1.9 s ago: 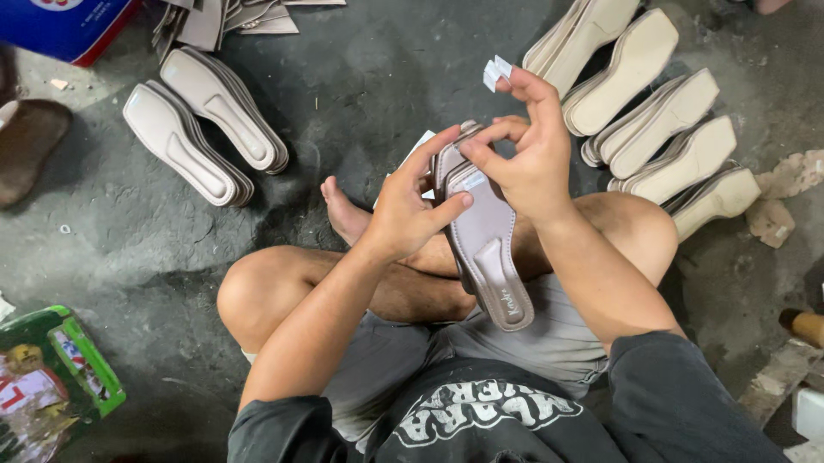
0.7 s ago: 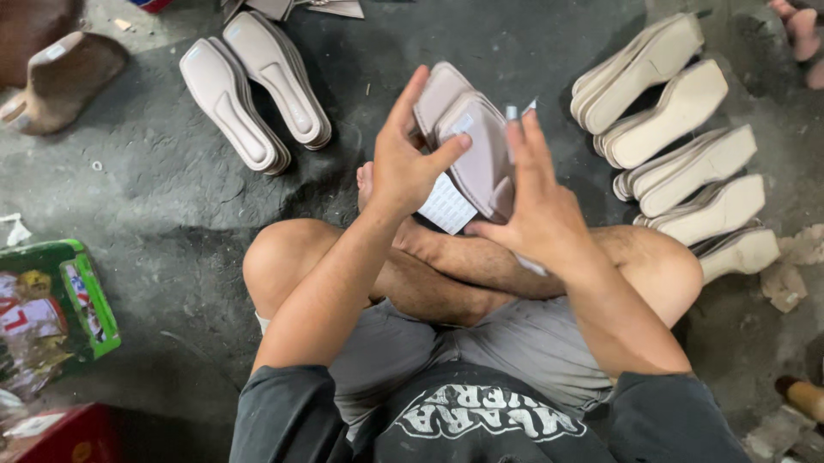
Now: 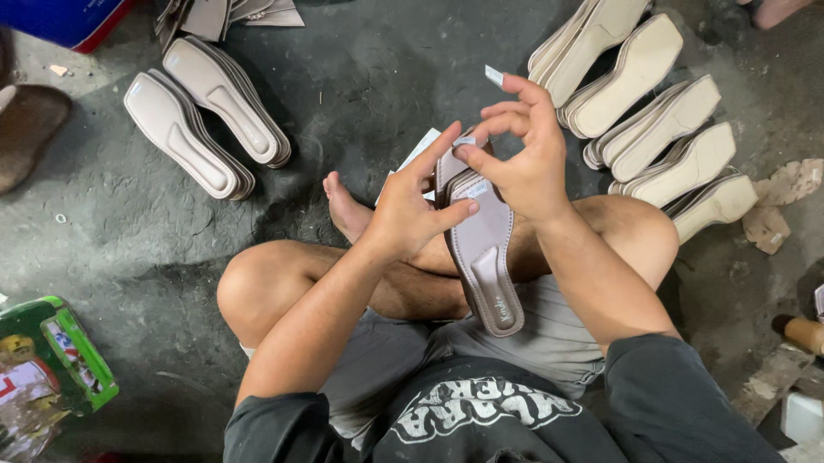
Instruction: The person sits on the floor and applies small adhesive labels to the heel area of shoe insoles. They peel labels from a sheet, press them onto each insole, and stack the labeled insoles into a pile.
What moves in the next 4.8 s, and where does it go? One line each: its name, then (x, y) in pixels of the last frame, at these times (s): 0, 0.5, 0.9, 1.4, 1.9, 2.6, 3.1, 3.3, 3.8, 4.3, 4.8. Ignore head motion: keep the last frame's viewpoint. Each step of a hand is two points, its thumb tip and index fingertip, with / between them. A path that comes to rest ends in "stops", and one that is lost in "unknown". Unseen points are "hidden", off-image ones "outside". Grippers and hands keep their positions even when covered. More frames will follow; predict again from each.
stack of beige insoles: (480, 237) (455, 181) (411, 133) (272, 84) (287, 80) stops
white label sheet: (420, 157) (420, 157) (420, 157) (420, 157) (420, 157) (462, 174) (486, 152) (467, 149) (483, 164) (504, 173) (501, 167)
left hand: (473, 208)/(454, 124) (434, 161)/(397, 79) (397, 127)/(356, 79) (356, 106)/(276, 62) (379, 102)/(328, 55) (452, 155)/(435, 113) (469, 154)/(466, 116) (449, 121)/(434, 80) (476, 147)/(470, 118) (486, 178)/(460, 178) (498, 182)/(492, 140)
right hand: (461, 149)/(505, 81) (460, 174)/(501, 73) (425, 209)/(451, 110) (305, 147)/(260, 63) (308, 125)/(309, 34) (528, 123)/(557, 75) (499, 145)/(565, 69) (481, 161)/(557, 74) (512, 151)/(583, 82) (501, 166)/(534, 116) (501, 164)/(530, 108)

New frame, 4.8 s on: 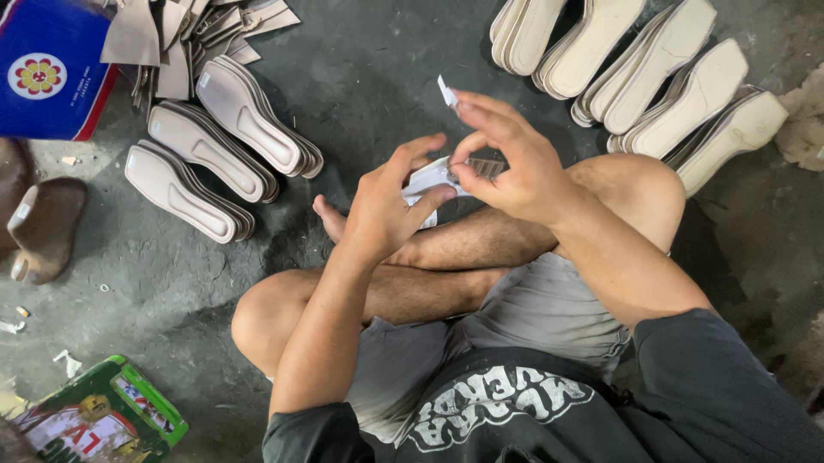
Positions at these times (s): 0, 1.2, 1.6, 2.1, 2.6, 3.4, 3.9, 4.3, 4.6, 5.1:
white label sheet: (445, 180) (449, 194) (443, 193) (438, 168) (469, 272) (465, 264) (467, 263) (469, 260) (455, 266) (455, 266)
stack of beige insoles: (730, 140) (730, 140) (730, 140) (730, 140) (730, 140) (722, 139) (717, 158) (734, 168) (812, 51) (384, 172)
left hand: (450, 192)/(438, 148) (453, 195)/(443, 167) (455, 194)/(447, 179) (450, 191)/(422, 129) (445, 215)/(435, 176) (436, 223)/(418, 176) (437, 225)/(417, 176) (437, 221)/(418, 171) (455, 194)/(430, 128) (354, 161)/(303, 101)
right hand: (457, 168)/(459, 111) (474, 171)/(488, 103) (460, 181)/(450, 138) (475, 174)/(478, 101) (558, 114)/(598, 36) (686, 147)/(758, 89) (684, 154)/(794, 108) (720, 157)/outside (771, 95)/outside (418, 172)/(410, 23)

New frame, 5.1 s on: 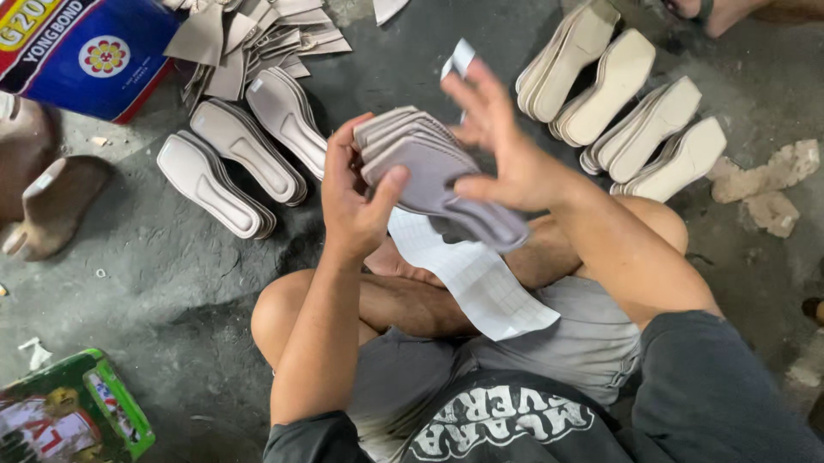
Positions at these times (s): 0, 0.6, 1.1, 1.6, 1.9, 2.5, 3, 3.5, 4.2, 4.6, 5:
stack of beige insoles: (438, 177) (436, 211) (443, 215) (442, 195) (432, 181) (414, 181) (452, 214) (449, 195) (413, 162) (442, 205) (436, 206)
left hand: (405, 169)/(365, 112) (435, 184)/(419, 144) (443, 193)/(417, 146) (427, 176)/(404, 135) (380, 149)/(381, 123) (368, 140)/(353, 110) (439, 186)/(419, 146) (418, 176)/(397, 143) (385, 156)/(342, 109) (432, 182)/(404, 123) (439, 186)/(410, 123)
right hand: (456, 187)/(475, 60) (459, 155)/(490, 70) (434, 168)/(470, 97) (432, 195)/(444, 104) (431, 206)/(451, 91) (435, 215)/(452, 102) (450, 153)/(488, 83) (440, 143)/(477, 59) (433, 216)/(446, 113) (464, 137)/(488, 65) (439, 149)/(463, 78)

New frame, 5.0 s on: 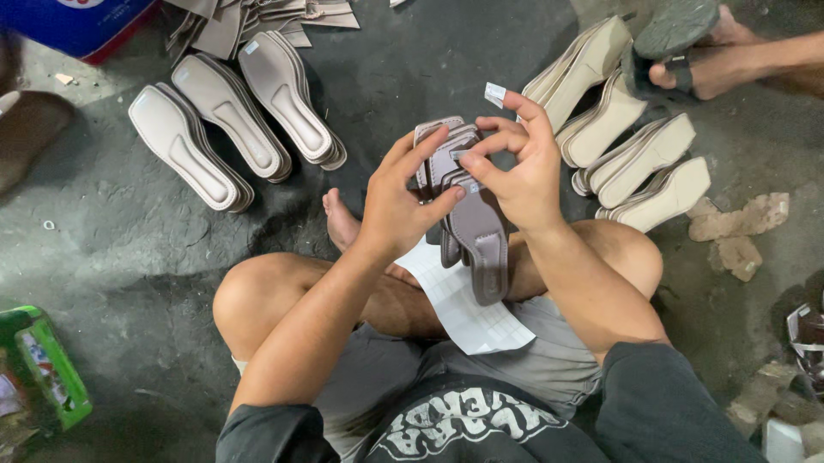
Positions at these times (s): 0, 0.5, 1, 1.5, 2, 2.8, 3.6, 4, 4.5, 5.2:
stack of beige insoles: (467, 213) (470, 213) (423, 150) (459, 204) (474, 222) (471, 216) (483, 224) (411, 152) (416, 134) (386, 85)
left hand: (459, 195)/(445, 128) (461, 200)/(449, 141) (393, 141)/(367, 97) (437, 176)/(410, 107) (461, 200)/(442, 137) (462, 205)/(436, 124) (477, 221)/(443, 139) (385, 139)/(301, 79) (407, 141)/(362, 94) (432, 169)/(392, 113)
right hand: (464, 159)/(501, 95) (471, 149)/(514, 82) (437, 199)/(485, 97) (474, 158)/(484, 130) (473, 148)/(467, 144) (473, 143)/(505, 100) (476, 134)/(509, 105) (437, 226)/(470, 114) (428, 207)/(484, 97) (395, 129)/(430, 40)

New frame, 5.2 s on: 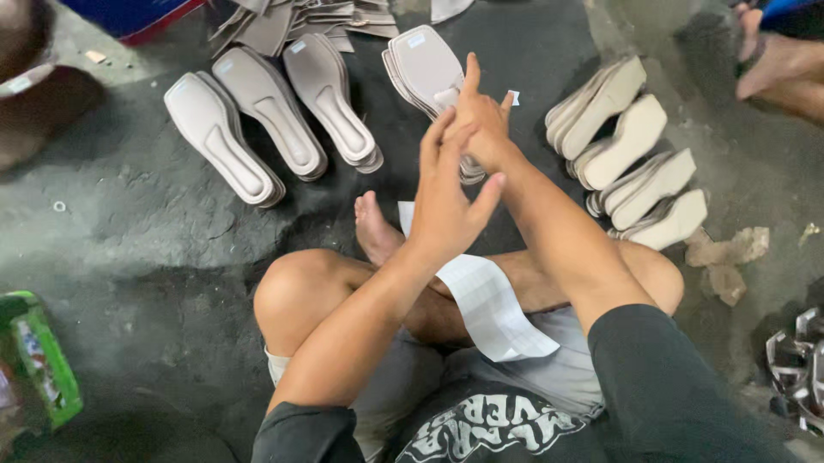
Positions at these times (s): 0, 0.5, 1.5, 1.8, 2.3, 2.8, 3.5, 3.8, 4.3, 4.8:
white label sheet: (483, 293) (483, 293) (483, 293) (483, 293) (494, 274) (545, 208) (513, 197) (510, 197) (514, 206) (505, 205)
stack of beige insoles: (431, 90) (406, 84) stops
stack of beige insoles: (664, 221) (664, 221) (674, 238) (678, 244) (711, 222) stops
left hand: (499, 178)/(471, 119) (495, 168)/(472, 118) (494, 191)/(493, 151) (493, 196)/(494, 155) (500, 342)/(553, 288) (525, 206)/(532, 165) (529, 202)/(529, 168) (520, 202)/(519, 176) (530, 204)/(519, 176) (519, 205)/(515, 179)
right hand: (434, 133)/(482, 52) (418, 101)/(461, 45) (666, 228)/(697, 229) (635, 230)/(690, 218) unknown

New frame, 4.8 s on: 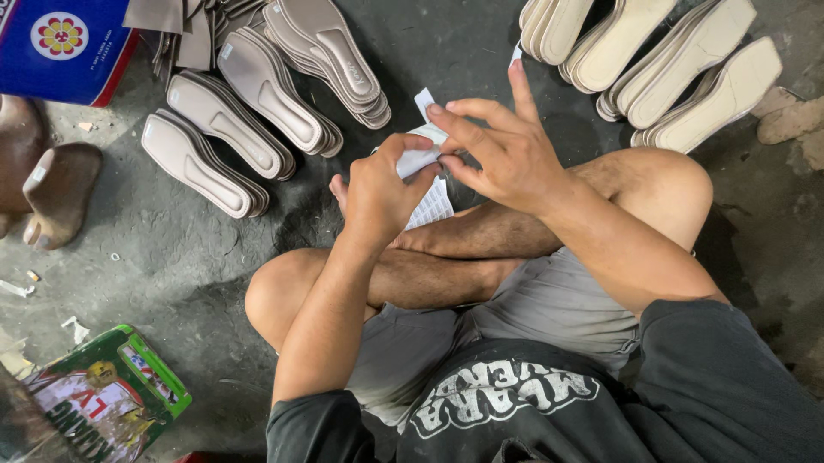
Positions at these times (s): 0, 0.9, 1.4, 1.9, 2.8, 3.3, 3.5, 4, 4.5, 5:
white label sheet: (422, 174) (425, 164) (429, 173) (521, 215) (533, 195) (500, 192) stops
stack of beige insoles: (712, 96) (712, 96) (712, 96) (745, 103) (783, 110) (726, 12) (503, 162) (433, 189) (456, 186) (453, 176)
left hand: (439, 168)/(426, 140) (435, 169)/(425, 133) (448, 174)/(429, 139) (529, 372)/(563, 333) (476, 178)/(476, 143) (474, 170)/(456, 110) (460, 174)/(432, 94) (416, 139)/(375, 92) (444, 146)/(425, 89) (433, 145)/(414, 92)
right hand: (446, 156)/(434, 106) (456, 155)/(481, 72) (449, 159)/(429, 120) unknown

